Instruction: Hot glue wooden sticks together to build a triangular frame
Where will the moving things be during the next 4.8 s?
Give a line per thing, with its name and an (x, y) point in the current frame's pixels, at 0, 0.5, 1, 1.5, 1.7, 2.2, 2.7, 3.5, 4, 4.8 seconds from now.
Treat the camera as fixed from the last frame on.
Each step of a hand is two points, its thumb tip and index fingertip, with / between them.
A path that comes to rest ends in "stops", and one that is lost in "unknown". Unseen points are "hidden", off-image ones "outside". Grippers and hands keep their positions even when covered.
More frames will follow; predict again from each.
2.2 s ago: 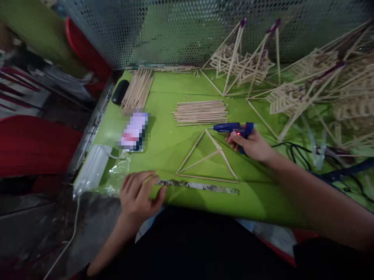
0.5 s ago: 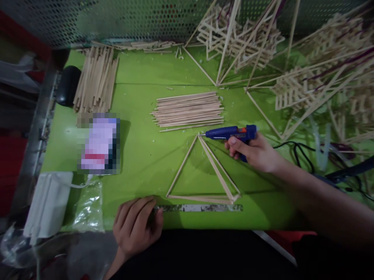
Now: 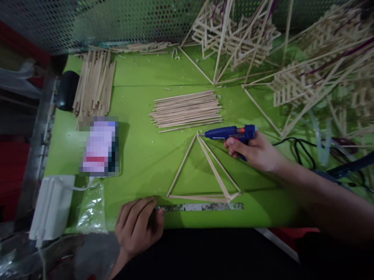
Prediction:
blue hot glue gun: (231, 134) (232, 135) (236, 135) outside (337, 208) (290, 206) (285, 201) (282, 198) (284, 203) (282, 202)
left hand: (157, 205)/(157, 203) (156, 205)/(158, 204) (155, 206)/(158, 207) (153, 205)/(153, 206) (152, 205)/(152, 204) (231, 225)/(229, 212) (230, 219)/(227, 196) (229, 218)/(225, 192) stops
right hand: (223, 143)/(226, 146) (224, 145)/(229, 151) (225, 146)/(229, 150) outside/(349, 175) (327, 220)/(292, 197) (288, 217)/(272, 207) (283, 211)/(273, 207) (274, 209)/(272, 203) (277, 213)/(276, 209) (273, 212)/(274, 206)

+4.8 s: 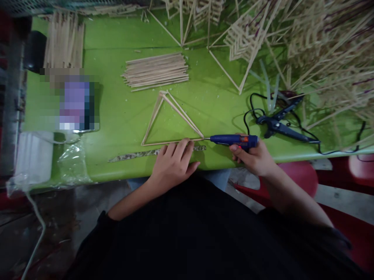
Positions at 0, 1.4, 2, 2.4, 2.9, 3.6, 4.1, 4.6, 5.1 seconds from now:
blue hot glue gun: (235, 141) (234, 176) (188, 172) (171, 164) (165, 155) (162, 162) stops
left hand: (195, 162)/(193, 143) (144, 166)/(142, 159) (132, 159)/(129, 153) (130, 160)/(128, 154) (130, 162)/(131, 154) stops
right hand: (226, 148)/(231, 148) (221, 189)/(215, 167) (180, 184)/(182, 174) (163, 173)/(171, 171) (158, 162)/(170, 168) (157, 167)/(168, 169) stops

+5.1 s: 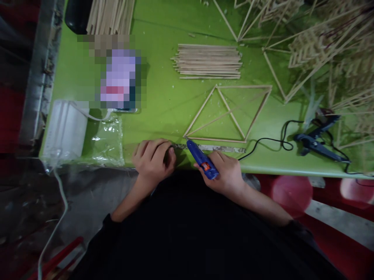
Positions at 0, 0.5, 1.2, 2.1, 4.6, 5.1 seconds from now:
blue hot glue gun: (202, 159) (203, 160) (203, 162) (299, 167) hidden hidden
left hand: (170, 149)/(173, 145) (170, 149)/(173, 145) (170, 149)/(173, 145) (175, 140)/(173, 141) (213, 77)/(224, 78) (212, 78)/(222, 79)
right hand: (197, 163)/(208, 165) (198, 163)/(208, 167) (199, 164)/(207, 166) (300, 173)/(271, 157) unknown

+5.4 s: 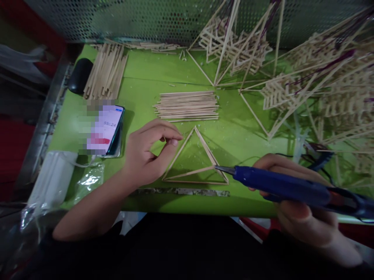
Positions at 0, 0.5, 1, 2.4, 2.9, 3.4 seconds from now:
blue hot glue gun: hidden (290, 197) (293, 198) hidden hidden (298, 195)

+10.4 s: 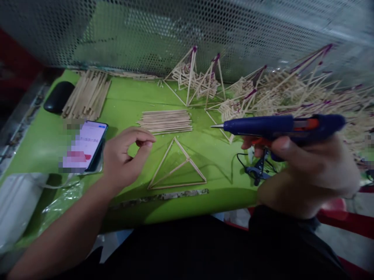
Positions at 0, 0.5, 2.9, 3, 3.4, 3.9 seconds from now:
blue hot glue gun: (280, 129) (264, 142) (234, 139) (241, 137) (238, 166) (234, 165)
right hand: (269, 141)/(249, 143) (262, 154)/(248, 149) (242, 139)/(221, 141) (248, 135)/(227, 142) (239, 162)/(229, 170) (228, 170)/(225, 174)

